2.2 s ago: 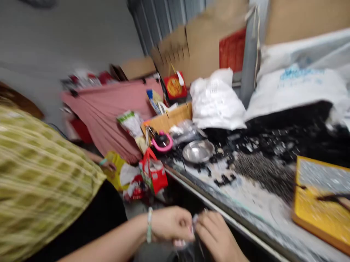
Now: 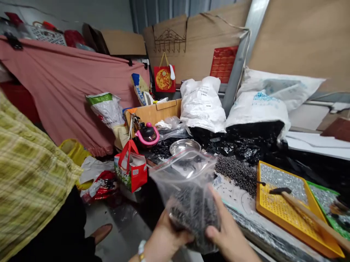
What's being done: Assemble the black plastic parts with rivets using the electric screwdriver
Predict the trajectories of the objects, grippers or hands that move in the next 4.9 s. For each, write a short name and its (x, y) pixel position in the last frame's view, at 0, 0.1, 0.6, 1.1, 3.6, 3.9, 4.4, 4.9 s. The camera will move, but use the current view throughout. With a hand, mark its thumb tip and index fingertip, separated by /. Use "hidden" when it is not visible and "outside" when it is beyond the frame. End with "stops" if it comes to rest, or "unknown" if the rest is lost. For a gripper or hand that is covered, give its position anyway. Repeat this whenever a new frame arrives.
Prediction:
clear zip bag of dark rivets: (189, 200) (206, 178) (222, 159) (210, 146) (209, 150) (207, 143) (239, 177) (253, 181)
left hand: (195, 230)/(189, 202) (201, 195)/(196, 177) (205, 157)/(219, 154) (195, 146)/(212, 139) (189, 136)/(193, 137) (185, 119)/(193, 122) (229, 138)/(233, 141) (223, 144)/(218, 138)
right hand: (208, 231)/(207, 188) (216, 200)/(218, 170) (217, 146)/(225, 144) (204, 135)/(215, 137) (226, 150)/(220, 153) (226, 150)/(219, 151) (257, 189)/(245, 183) (288, 157)/(282, 158)

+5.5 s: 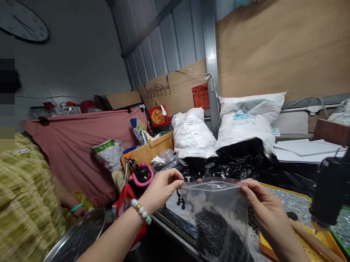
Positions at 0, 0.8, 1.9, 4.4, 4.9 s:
left hand: (182, 179)/(182, 182) (230, 201)/(221, 195) (232, 185)/(224, 182) unknown
right hand: (240, 187)/(237, 187) (233, 184)/(230, 188) (231, 180)/(231, 185) unknown

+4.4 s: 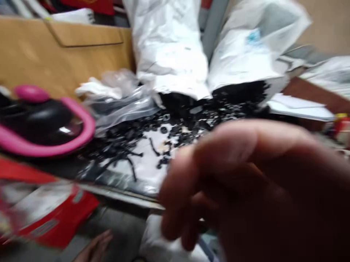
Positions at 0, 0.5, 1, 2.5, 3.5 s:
black hinged plastic linkage: hidden (194, 170) (194, 170) (194, 170) (218, 181)

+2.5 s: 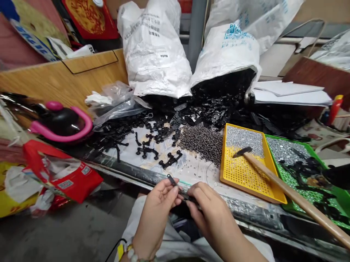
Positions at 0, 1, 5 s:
black hinged plastic linkage: (171, 159) (183, 165) hidden
curved black plastic arm: (179, 189) hidden (235, 175)
left hand: (177, 185)/(177, 180) (185, 171)/(180, 164) unknown
right hand: (192, 201)/(187, 201) (212, 166)/(201, 153) outside

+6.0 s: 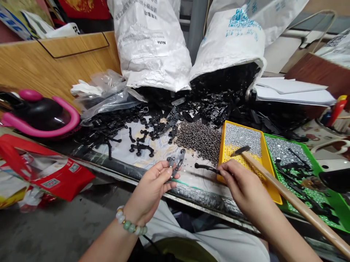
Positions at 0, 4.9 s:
black hinged plastic linkage: (175, 163) (163, 161)
left hand: (174, 168)/(176, 167) (164, 165)/(160, 164)

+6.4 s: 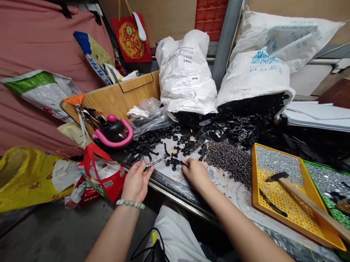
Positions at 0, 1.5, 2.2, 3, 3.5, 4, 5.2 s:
black hinged plastic linkage: (150, 164) (214, 188) (225, 198) (233, 202) (239, 205) (227, 204) (235, 213)
thin black plastic link: hidden hidden hidden outside (323, 230) (252, 217) (247, 213)
left hand: (144, 163)/(144, 163) (210, 186)/(211, 184) (219, 196)/(223, 190) unknown
right hand: (185, 167)/(186, 168) (232, 197)/(230, 196) outside outside (329, 236)/(319, 229) (275, 217)/(267, 219) (253, 206)/(248, 212)

